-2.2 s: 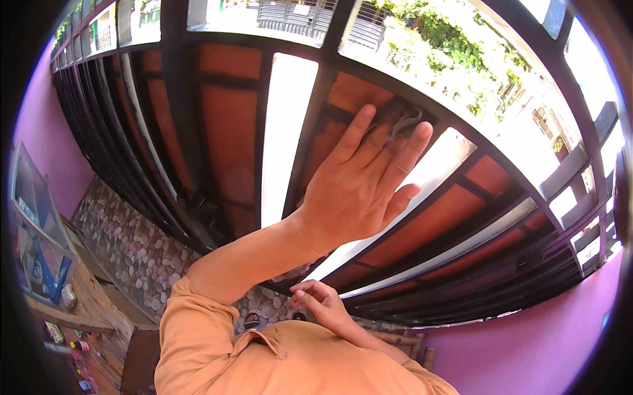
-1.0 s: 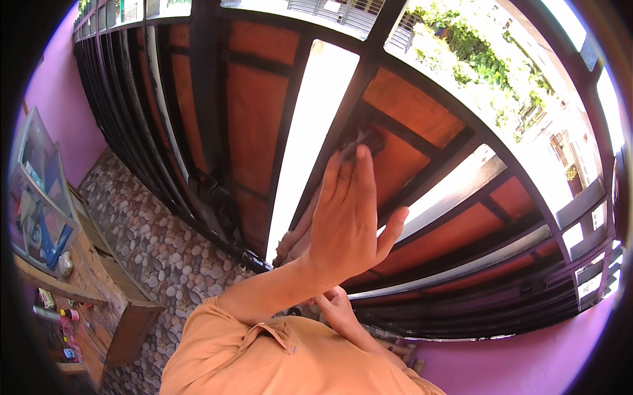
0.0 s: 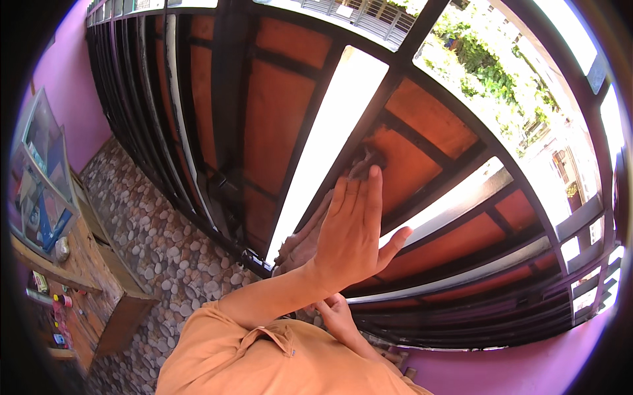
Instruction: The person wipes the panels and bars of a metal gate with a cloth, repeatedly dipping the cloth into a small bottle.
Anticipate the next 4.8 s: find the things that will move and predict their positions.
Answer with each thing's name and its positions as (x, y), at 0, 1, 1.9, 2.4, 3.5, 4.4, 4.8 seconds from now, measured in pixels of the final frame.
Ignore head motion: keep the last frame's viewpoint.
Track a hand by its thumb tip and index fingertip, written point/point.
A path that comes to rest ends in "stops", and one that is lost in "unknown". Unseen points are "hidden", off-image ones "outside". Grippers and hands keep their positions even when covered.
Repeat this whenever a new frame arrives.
grey-brown cloth: (318, 217) (319, 216) (314, 217) (333, 211) (317, 312) (228, 390) (205, 388)
left hand: (410, 231)/(377, 167) (427, 227)/(395, 156) (410, 236)/(394, 173) (418, 232)/(412, 173) (317, 279)/(316, 249) (226, 381)/(229, 365) (200, 384)/(205, 380)
right hand: (311, 296)/(306, 293) (310, 301)/(306, 297) (292, 310)/(288, 306) (296, 336)/(291, 332) (316, 383)/(314, 376) (233, 383)/(236, 378) (208, 385)/(211, 379)

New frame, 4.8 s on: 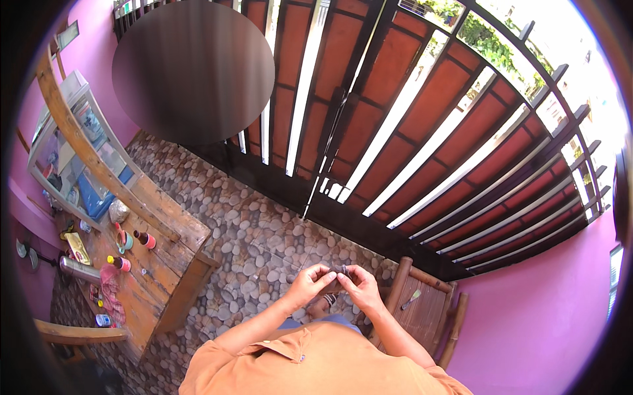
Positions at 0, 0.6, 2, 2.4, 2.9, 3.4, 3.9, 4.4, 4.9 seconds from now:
grey-brown cloth: (334, 283) (322, 245) (310, 99) (307, 90) (307, 92) (311, 83) (307, 95) stops
left hand: (333, 275)/(334, 273) (317, 229)/(321, 230) (330, 85)/(328, 86) (342, 72)/(334, 68) (344, 80)/(332, 74) (353, 69)/(339, 60) (345, 82)/(332, 77) (337, 89)/(327, 84) (343, 89)/(330, 81)
right hand: (339, 276)/(340, 270) (342, 230)/(340, 228) (366, 185)/(363, 187) (365, 180)/(363, 182) (357, 176)/(356, 179) (352, 177)/(350, 180) (355, 178)/(353, 181) (355, 178)/(352, 181) (352, 174)/(350, 177)

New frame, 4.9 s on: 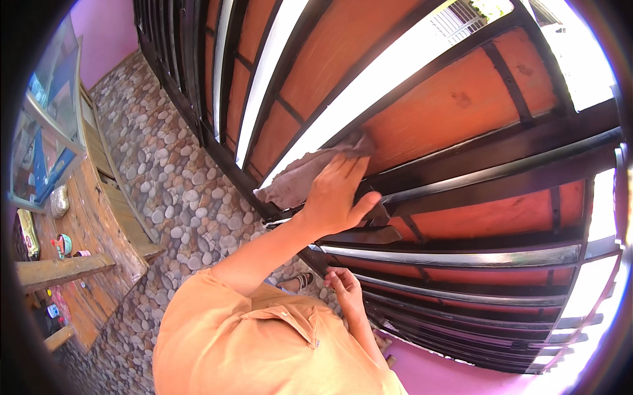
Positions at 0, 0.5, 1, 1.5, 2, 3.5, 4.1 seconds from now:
grey-brown cloth: (309, 174) (307, 172) (303, 177) (304, 173) (286, 191) (264, 316) (265, 298)
left hand: (384, 195)/(370, 153) (386, 189)/(373, 153) (377, 161)/(376, 141) (368, 158)/(379, 140) (282, 192)/(280, 175) (260, 303)/(260, 299) (258, 283)/(259, 282)
right hand: (332, 273)/(328, 270) (328, 272)/(325, 270) (325, 277)/(322, 276) (323, 275)/(320, 273) (315, 290)/(312, 288) (307, 353)/(305, 350) (304, 346)/(302, 344)

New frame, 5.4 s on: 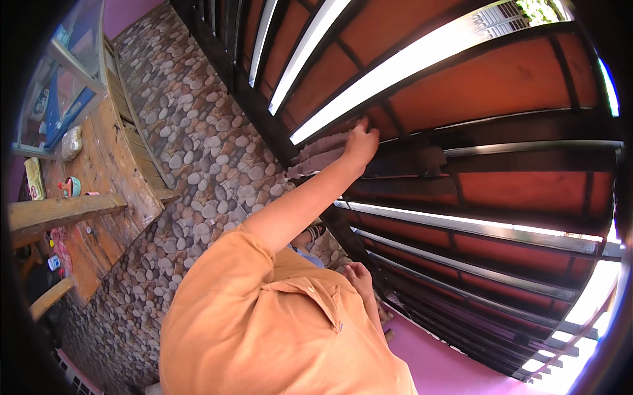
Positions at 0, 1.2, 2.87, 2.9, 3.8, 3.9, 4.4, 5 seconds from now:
grey-brown cloth: (321, 155) (338, 147) (298, 273) (299, 272) (321, 296) (322, 283) (297, 238) (298, 234)
left hand: (373, 130)/(360, 119) (345, 127)/(343, 126) (300, 251)/(298, 247) (300, 249)/(298, 246) (331, 277)/(333, 274) (329, 273)/(330, 270) (305, 236)/(303, 232) (300, 220)/(297, 217)
right hand: (347, 266)/(346, 265) (338, 276)/(337, 276) (299, 340)/(297, 340) (300, 340)/(298, 340) (331, 295)/(352, 278) (325, 286)/(344, 270) (297, 241)/(300, 240) (297, 235)/(309, 230)

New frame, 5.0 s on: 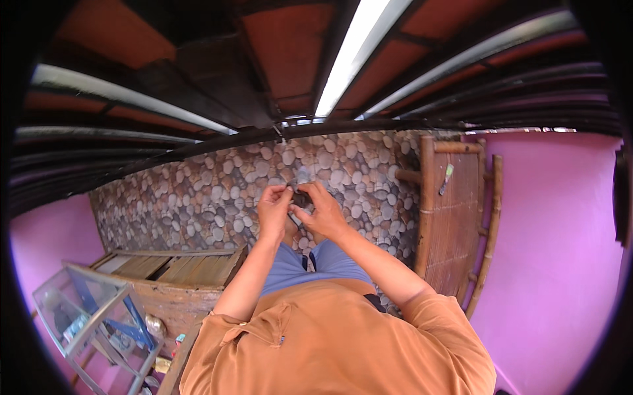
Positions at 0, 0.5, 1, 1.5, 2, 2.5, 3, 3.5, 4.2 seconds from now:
grey-brown cloth: (300, 200) (299, 206) (273, 210) (277, 210) (252, 220) (225, 236) (202, 271) (201, 254) (237, 247)
uncapped brown bottle with pink label: (198, 347) (198, 347) (198, 347) (198, 347) (197, 343) (195, 339) (207, 341) (219, 355) (183, 334)
left hand: (289, 187)/(286, 187) (290, 201)/(289, 197) (226, 206)/(231, 206) (173, 263)/(174, 259) (226, 319)/(237, 319) (204, 320)/(199, 336) (208, 327)/(206, 331) (232, 336)/(222, 341) (227, 281)/(198, 264)
right hand: (297, 205)/(301, 188) (298, 194)/(299, 188) (285, 196)/(284, 187) (274, 192)/(272, 187) (240, 198)/(239, 195) (207, 219)/(207, 218) (179, 249)/(178, 250) (180, 242)/(175, 225) (215, 232)/(213, 225)

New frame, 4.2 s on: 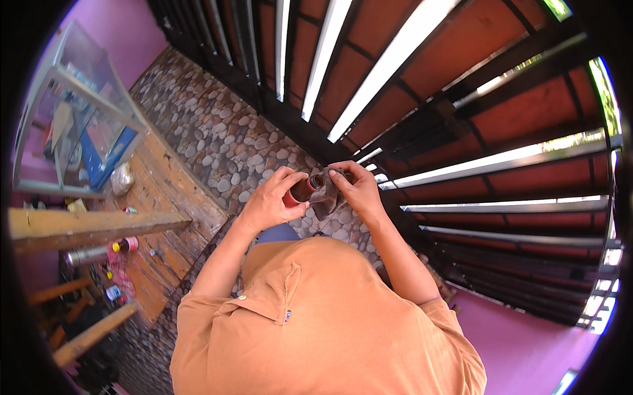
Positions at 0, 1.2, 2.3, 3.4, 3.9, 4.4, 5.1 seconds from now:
grey-brown cloth: (329, 196) (341, 207) (340, 195) (336, 196) (331, 201) (321, 210) (289, 210)
uncapped brown bottle with pink label: (302, 191) (357, 195) (364, 184) (362, 180) (349, 190) (310, 207) (214, 246)
left hand: (306, 205)/(306, 175) (309, 208)/(325, 180) (304, 198)/(318, 172) (302, 197)/(315, 171) (295, 206)/(306, 178) (279, 219)/(288, 191) (248, 235)/(229, 214)
right hand: (332, 173)/(330, 169) (351, 195)/(343, 190) (341, 186)/(333, 181) (336, 186)/(329, 180) (332, 190)/(324, 185) (315, 195)/(307, 192) (296, 191)/(288, 186)

